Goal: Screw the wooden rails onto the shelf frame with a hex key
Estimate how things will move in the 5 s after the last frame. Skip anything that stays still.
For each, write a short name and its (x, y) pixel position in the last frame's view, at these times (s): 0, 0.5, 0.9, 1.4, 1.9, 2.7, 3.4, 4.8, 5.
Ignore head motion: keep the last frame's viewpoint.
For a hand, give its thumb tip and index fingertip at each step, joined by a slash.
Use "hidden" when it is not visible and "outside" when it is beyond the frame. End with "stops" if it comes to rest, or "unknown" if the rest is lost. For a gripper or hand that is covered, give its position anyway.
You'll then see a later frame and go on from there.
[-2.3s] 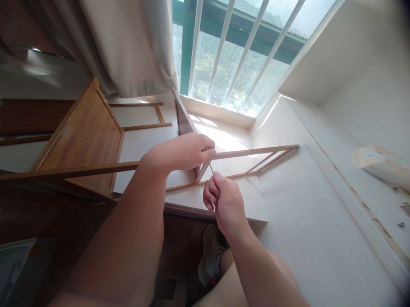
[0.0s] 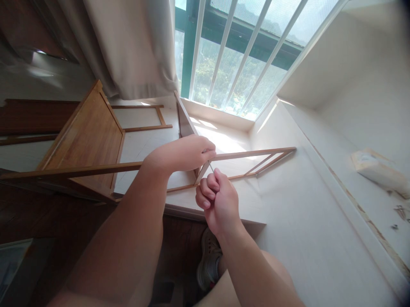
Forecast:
left hand: (215, 155)/(205, 163) (213, 154)/(206, 163) (212, 154)/(206, 164) (212, 154)/(205, 164) (214, 154)/(205, 163) (214, 154)/(206, 163) (210, 151)/(214, 154) (210, 152)/(212, 158) (209, 153)/(211, 159)

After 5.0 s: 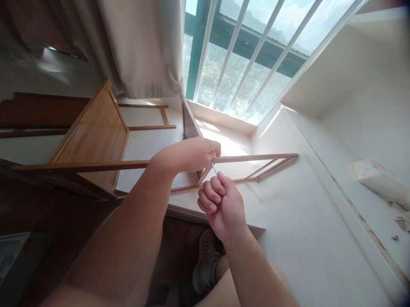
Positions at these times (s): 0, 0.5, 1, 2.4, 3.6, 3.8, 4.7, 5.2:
small metal hex key: (215, 169) (213, 168) (214, 169) (215, 168) (217, 169) (217, 169) (215, 176) (200, 184)
left hand: (214, 155)/(214, 161) (214, 155)/(214, 162) (215, 155)/(215, 162) (215, 152)/(219, 155) (245, 250)/(259, 278) (194, 193)/(200, 198) (212, 166)/(218, 175) (198, 173)/(199, 180)
right hand: (219, 173)/(223, 196) (215, 172)/(218, 194) (216, 170)/(217, 193) (218, 171)/(219, 193) (226, 167)/(218, 190) (224, 167)/(216, 189) (225, 171)/(209, 189) (201, 192)/(198, 190)

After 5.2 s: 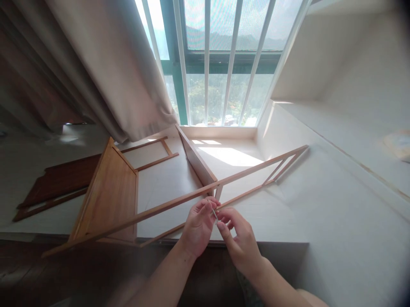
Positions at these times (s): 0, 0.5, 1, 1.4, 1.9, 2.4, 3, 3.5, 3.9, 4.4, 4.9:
small metal hex key: (215, 214) (215, 212) (225, 211) (222, 204) (220, 197) (228, 191) stops
left hand: (210, 203)/(213, 210) (209, 202)/(212, 205) (218, 203)/(224, 203) (215, 195)/(220, 196) (213, 191)/(221, 199) (224, 209)/(218, 194) (217, 200)/(222, 195) stops
right hand: (218, 224)/(215, 221) (217, 220)/(216, 215) (229, 221)/(226, 216) (226, 215)/(222, 215) (224, 203)/(232, 217) (233, 201)/(245, 217) (231, 203)/(241, 218) (233, 203)/(243, 218) (232, 203)/(241, 217) (232, 203)/(239, 217) (232, 199)/(232, 216)

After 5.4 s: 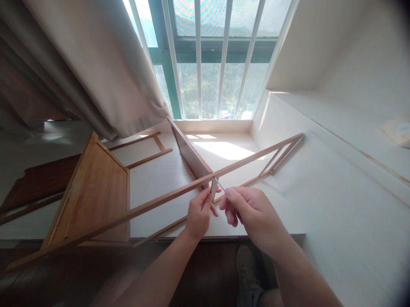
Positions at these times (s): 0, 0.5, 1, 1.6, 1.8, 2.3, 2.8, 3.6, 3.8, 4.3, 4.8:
right hand: (227, 189)/(222, 212) (228, 188)/(221, 211) (230, 190)/(233, 217) (226, 196)/(231, 211) (226, 196)/(232, 212) (227, 195)/(235, 212) (226, 193)/(232, 213) (228, 188)/(229, 210) stops

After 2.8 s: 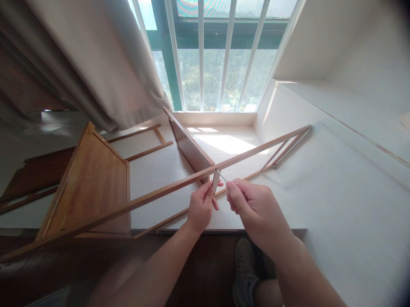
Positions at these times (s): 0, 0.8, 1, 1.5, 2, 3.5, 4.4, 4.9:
left hand: (215, 187)/(221, 184) (215, 188)/(221, 185) (216, 188)/(221, 187) (215, 188)/(220, 187) (215, 188)/(220, 186) (212, 190)/(214, 184) (237, 228)/(242, 231) (239, 246)/(245, 249)
right hand: (228, 186)/(234, 208) (231, 181)/(231, 205) (231, 182)/(231, 205) (232, 181)/(230, 204) (233, 183)/(231, 204) (243, 181)/(237, 197) (235, 183)/(228, 198) (235, 182)/(227, 198)

